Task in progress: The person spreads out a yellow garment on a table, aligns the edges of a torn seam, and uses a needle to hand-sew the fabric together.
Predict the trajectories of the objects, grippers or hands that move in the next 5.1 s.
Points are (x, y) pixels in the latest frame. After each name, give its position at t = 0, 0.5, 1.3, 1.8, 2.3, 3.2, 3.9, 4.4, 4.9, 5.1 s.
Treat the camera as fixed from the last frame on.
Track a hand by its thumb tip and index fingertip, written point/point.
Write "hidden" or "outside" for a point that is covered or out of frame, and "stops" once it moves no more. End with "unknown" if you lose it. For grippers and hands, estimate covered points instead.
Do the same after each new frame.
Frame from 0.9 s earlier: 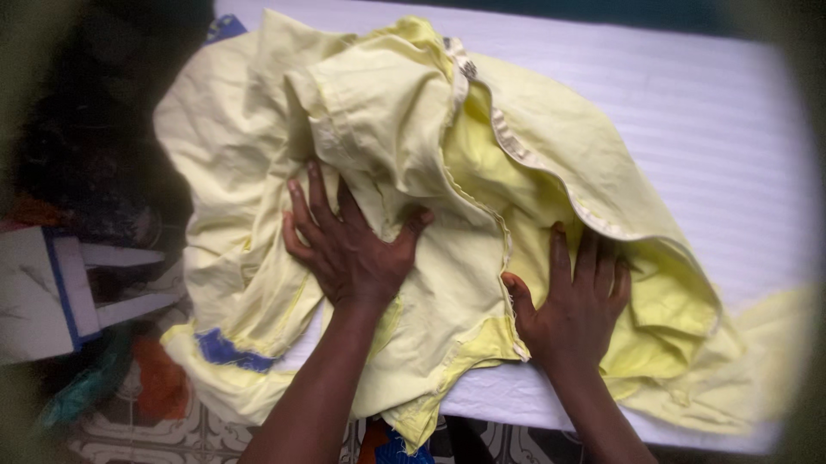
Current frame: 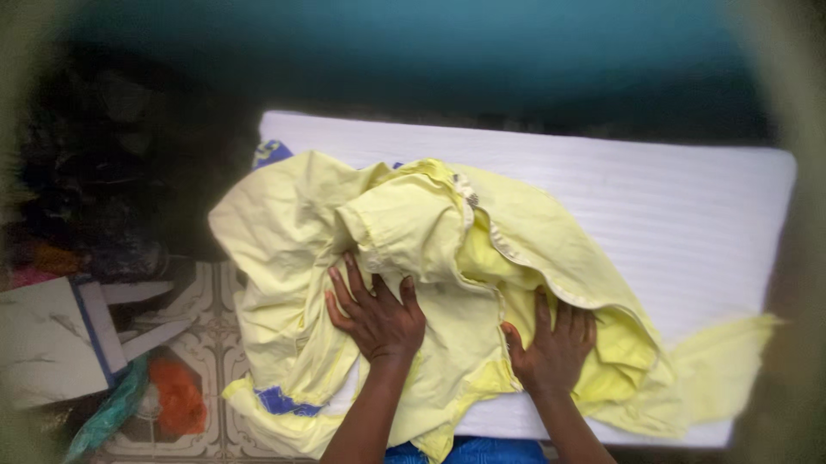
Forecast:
yellow zippered garment: (452, 290) (445, 299) (468, 307) (510, 356) (513, 368) (465, 370) (472, 363) (480, 359) (480, 378) (484, 381)
left hand: (408, 276)/(374, 271) (406, 280)/(367, 272) (308, 304)/(306, 301) (541, 375)/(545, 356) (534, 383)/(544, 360) (485, 370)/(502, 344) (468, 364)/(487, 336) (453, 369)/(474, 338) (432, 395)/(458, 356) (412, 388)/(440, 342)
right hand: (506, 323)/(544, 289) (503, 326)/(541, 290) (602, 362)/(636, 347) outside/(554, 456) outside/(663, 434) outside/(615, 438) (627, 443)/(622, 422) (630, 447)/(626, 423) outside outside

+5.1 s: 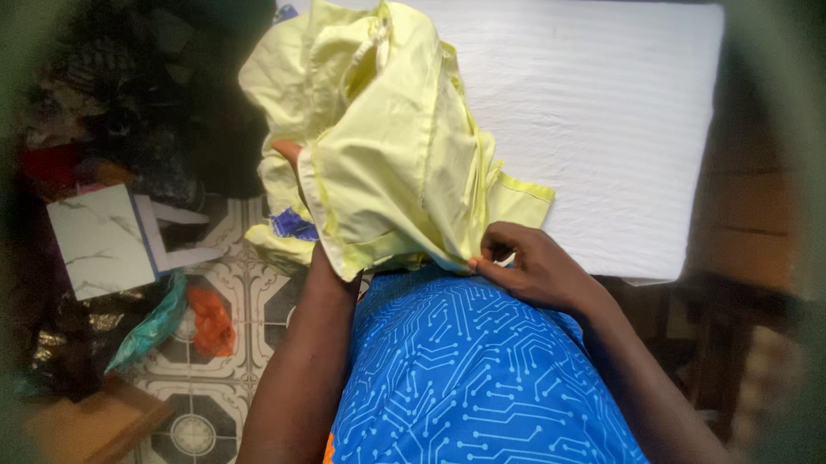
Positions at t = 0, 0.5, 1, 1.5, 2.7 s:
yellow zippered garment: (381, 139) (388, 141) (385, 139) (380, 146) (375, 156)
left hand: (323, 151)/(352, 127) (419, 177)/(449, 168) (376, 168)/(407, 157) (426, 194)/(459, 193) (378, 138)/(410, 124)
right hand: (471, 267)/(485, 264) (537, 197)/(548, 200) (571, 188)/(592, 186) (508, 187)/(525, 172) (520, 220)/(509, 193)

